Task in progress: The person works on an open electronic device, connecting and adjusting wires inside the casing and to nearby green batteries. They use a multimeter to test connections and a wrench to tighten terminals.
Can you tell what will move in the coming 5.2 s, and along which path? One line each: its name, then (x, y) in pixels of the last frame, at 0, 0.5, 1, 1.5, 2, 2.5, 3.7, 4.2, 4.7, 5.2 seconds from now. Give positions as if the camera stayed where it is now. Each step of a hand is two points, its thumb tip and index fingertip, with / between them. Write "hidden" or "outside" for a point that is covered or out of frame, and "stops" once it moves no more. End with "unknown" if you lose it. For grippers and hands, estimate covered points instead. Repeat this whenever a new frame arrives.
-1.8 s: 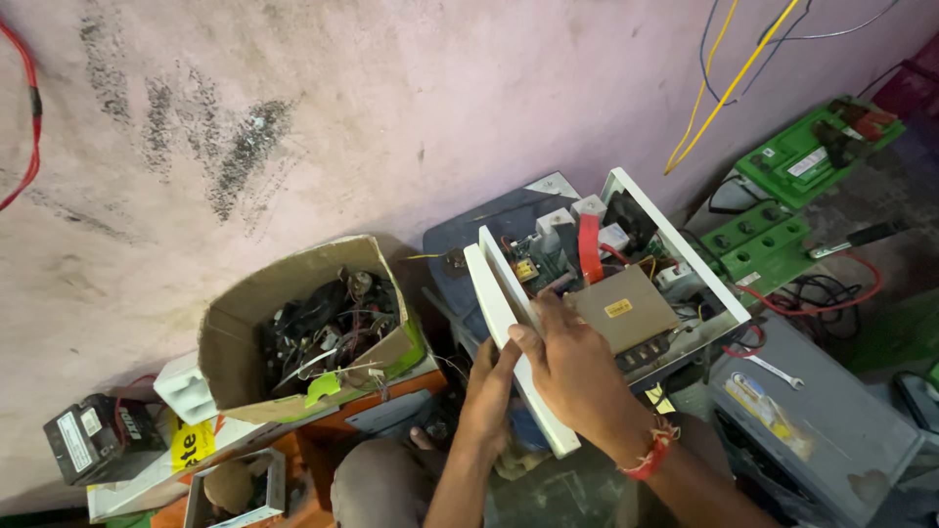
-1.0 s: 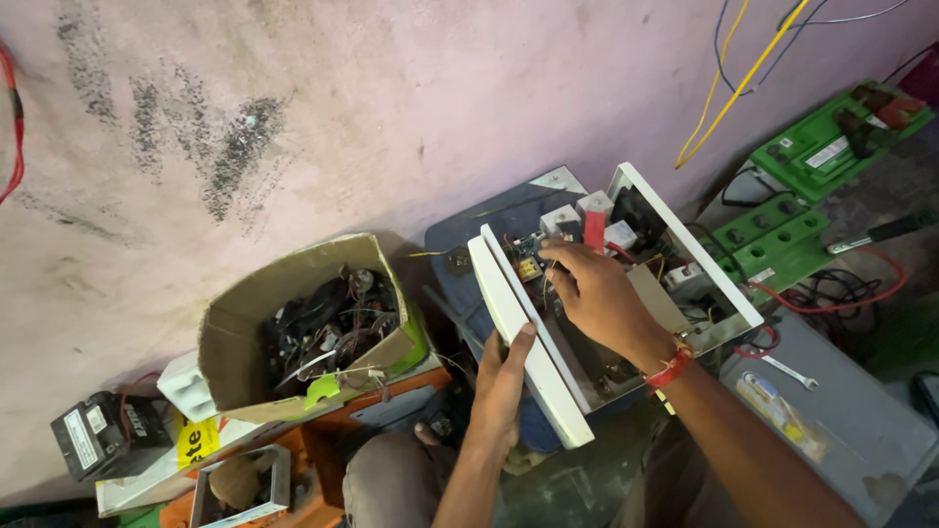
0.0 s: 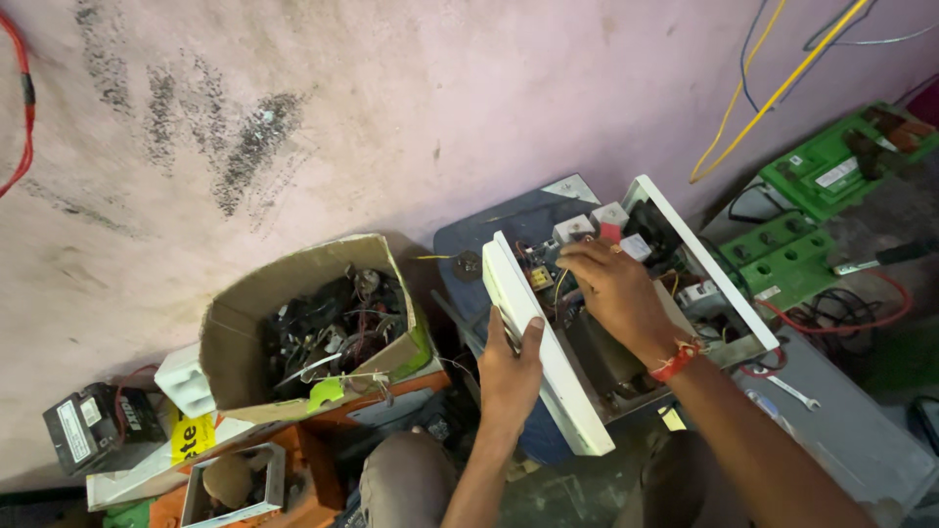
thin yellow wire harness: (560, 290) (565, 287) (569, 294) (588, 291) (588, 291) (588, 291) (563, 303) (560, 310) (558, 316) (556, 322)
left hand: (539, 323)/(497, 309) (536, 322)/(484, 310) (503, 338)/(457, 319) (473, 260)/(472, 251) (502, 232)/(496, 227) (514, 216)/(502, 223) (559, 225)/(555, 229) (546, 243)/(546, 238) stops
right hand: (576, 273)/(561, 260) (591, 259)/(565, 250) (581, 272)/(568, 254) (569, 437)/(606, 380) (571, 415)/(592, 375) (559, 411)/(582, 373) (668, 274)/(666, 247) (609, 244)/(602, 227) (624, 286)/(615, 274) (635, 291)/(624, 279)

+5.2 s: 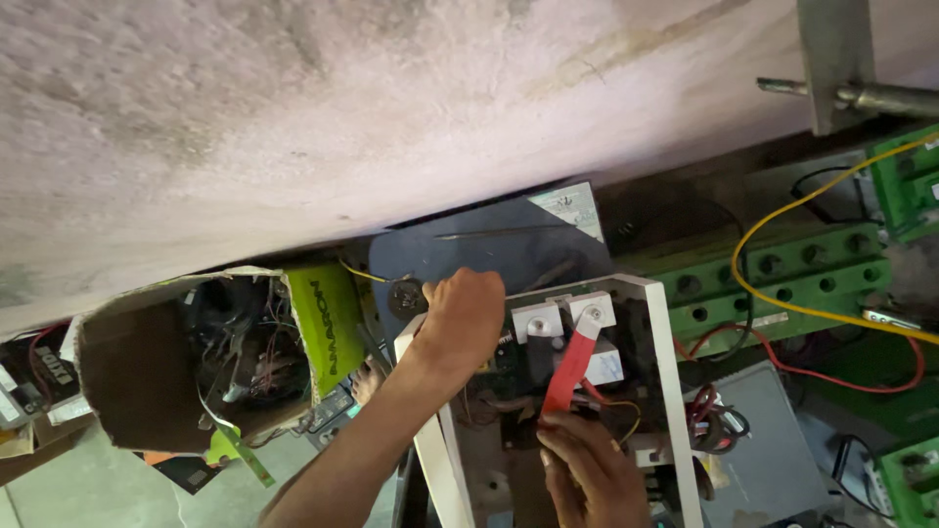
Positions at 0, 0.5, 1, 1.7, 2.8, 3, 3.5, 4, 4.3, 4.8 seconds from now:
white inverter front panel: (436, 466) (436, 466) (436, 466) (436, 466) (436, 466) (436, 466) (436, 466) (436, 466) (436, 466) outside
thin yellow wire harness: (469, 403) (469, 407) (468, 410) (467, 404) (472, 413) (475, 413) (478, 414) (476, 416) (451, 462) outside
left hand: (481, 314)/(484, 310) (489, 319)/(494, 309) (491, 314)/(496, 310) (493, 332)/(484, 324) (493, 335)/(498, 329) (493, 335)/(496, 336) (493, 338)/(499, 337) (492, 339)/(495, 339) (499, 368)/(503, 337) outside
right hand: (550, 454)/(545, 434) (548, 448)/(547, 429) (547, 448)/(546, 429) (552, 449)/(551, 434) (555, 449)/(554, 435) (556, 449)/(554, 435) (556, 449)/(556, 433) (555, 454)/(557, 437) (552, 469)/(557, 451) outside

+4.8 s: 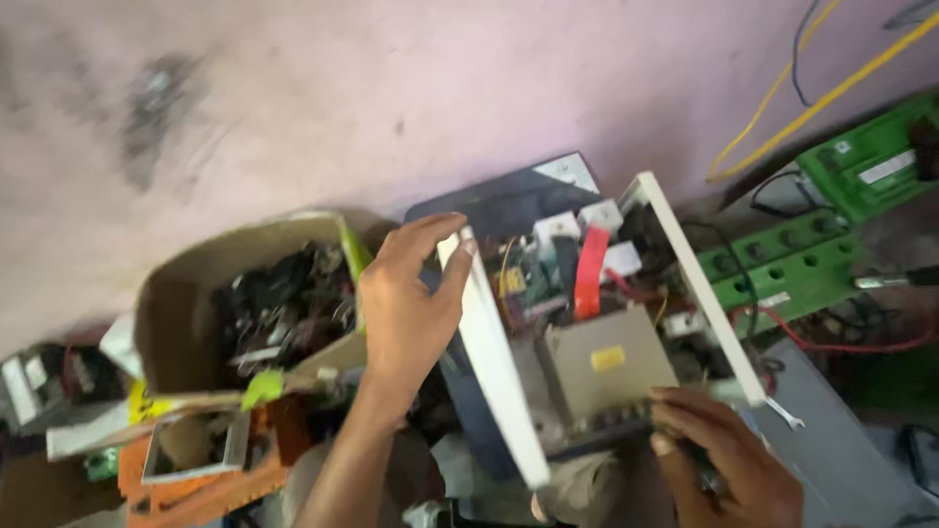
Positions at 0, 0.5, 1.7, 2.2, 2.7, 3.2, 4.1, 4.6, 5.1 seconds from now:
white inverter front panel: (491, 359) (473, 369) (467, 360) (474, 353) (470, 352) (491, 358) stops
black power cord with plug: hidden hidden hidden hidden hidden hidden (777, 493) (818, 475) (820, 426)
left hand: (464, 247)/(456, 218) (418, 400)/(414, 386) (491, 433)/(423, 391) (501, 428)/(435, 386) (501, 427)/(445, 382) (463, 459)/(422, 425) (664, 466)/(666, 422) (851, 407)/(841, 363) (799, 369)/(793, 326)
right hand: (658, 432)/(661, 406) outside/(555, 524) (534, 396)/(544, 374) (527, 389)/(532, 373) (506, 385)/(511, 369) outside outside (780, 412)/(770, 360) (780, 398)/(781, 360)

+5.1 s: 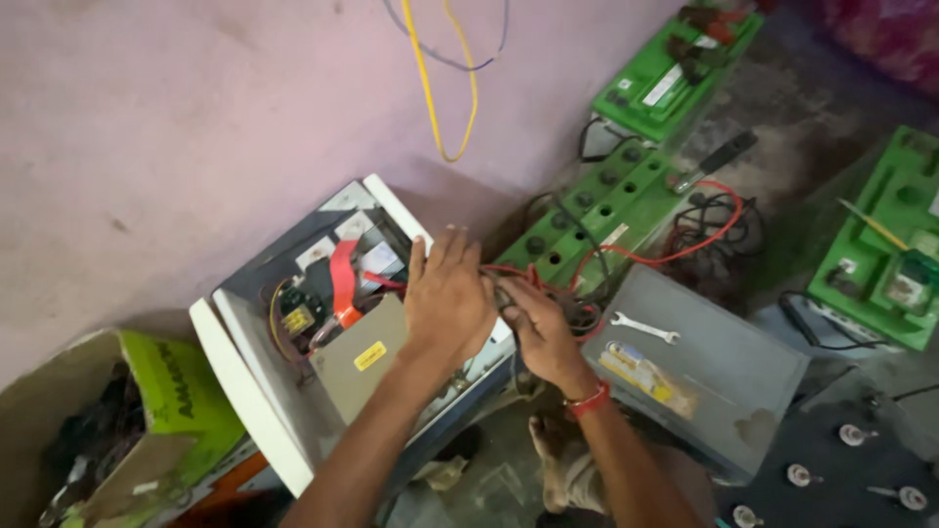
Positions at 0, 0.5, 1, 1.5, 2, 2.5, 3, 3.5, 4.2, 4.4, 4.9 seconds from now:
black power cord with plug: (516, 315) (512, 319) (505, 313) (504, 309) (502, 309) (502, 304) (536, 303) (580, 291) (573, 294) (576, 301) (554, 308)
red and black battery cables: (558, 296) (558, 296) (558, 296) (558, 296) (558, 296) (558, 296) (558, 296) (552, 261) (597, 286) (603, 285) (595, 285)
left hand: (485, 278)/(473, 244) (482, 278)/(469, 252) (482, 280)/(467, 250) (485, 282)/(463, 243) (485, 292)/(465, 250) (490, 296)/(464, 244) (465, 282)/(459, 240) (544, 301)/(530, 264) (533, 307)/(547, 285) (537, 302)/(542, 281) (536, 298)/(543, 279)
right hand: (508, 307)/(496, 275) (508, 304)/(494, 276) (505, 304)/(494, 275) (500, 306)/(495, 281) (496, 298)/(489, 283) (502, 300)/(494, 282) (580, 260)/(556, 255) (594, 266)/(583, 248) (604, 251)/(600, 239) (680, 361)/(669, 345) (614, 438)/(597, 422)

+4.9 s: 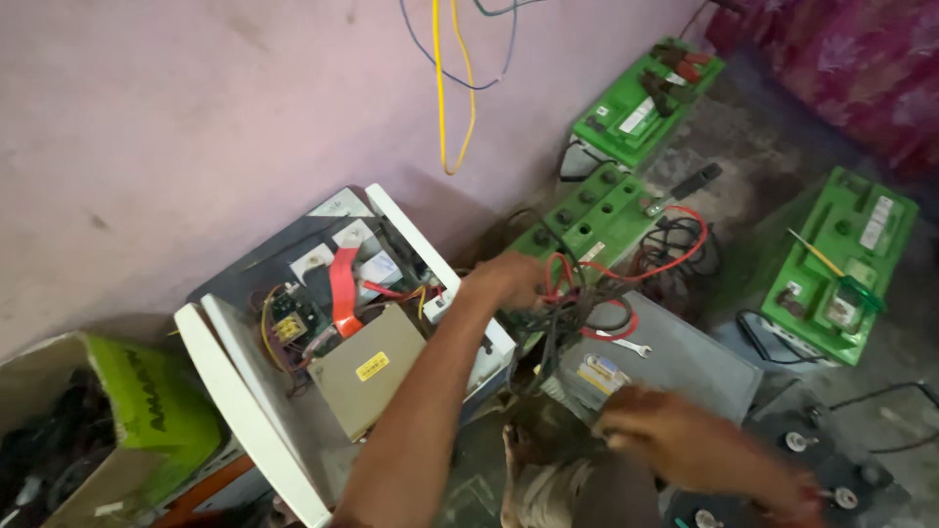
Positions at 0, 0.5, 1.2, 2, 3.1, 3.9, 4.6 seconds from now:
black power cord with plug: (565, 320) (569, 318) (581, 313) (564, 326) (556, 339) (580, 328) (577, 334)
right hand: (622, 448)/(605, 432) (657, 297)/(651, 294) (626, 404)/(626, 390) (550, 354)/(551, 350) (572, 454)/(556, 445) (671, 304)/(668, 291) (612, 382)/(613, 372)

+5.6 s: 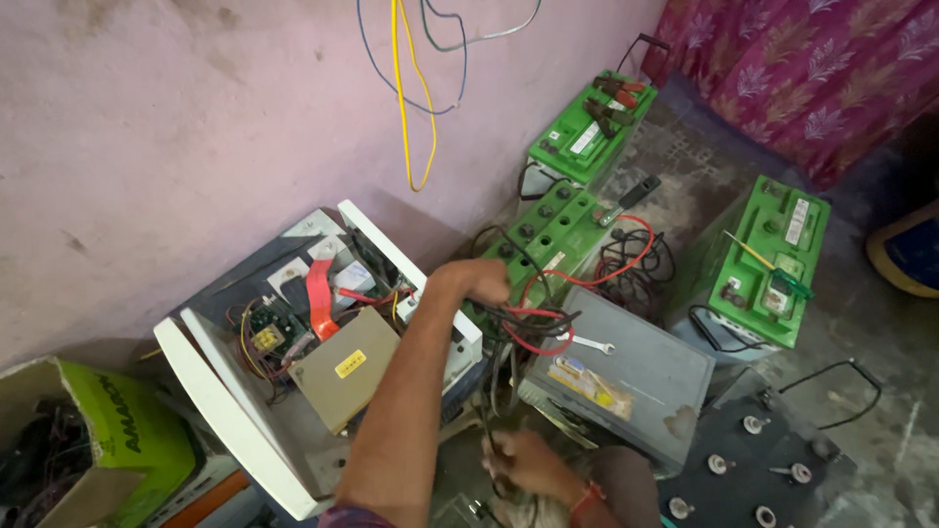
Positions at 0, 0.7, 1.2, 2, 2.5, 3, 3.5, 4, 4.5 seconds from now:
black power cord with plug: (499, 381) (509, 377) (515, 382) (490, 478) (499, 481) (499, 481) hidden hidden hidden
red and black battery cables: (538, 326) (526, 326) (560, 322) (530, 331) (544, 377) (586, 412) (639, 477) (626, 495) (521, 480)
left hand: (493, 299)/(498, 297) (501, 319)/(499, 300) (508, 320)/(508, 302) (545, 353)/(544, 349) (565, 370)/(550, 358) (549, 341)/(552, 317) (537, 361)/(539, 352) (596, 496)/(633, 457) outside
right hand: (488, 459)/(496, 461) (549, 309)/(549, 306) (616, 414)/(600, 403) (488, 520)/(491, 505) (566, 435)/(597, 400) (724, 479)/(710, 468) outside outside outside

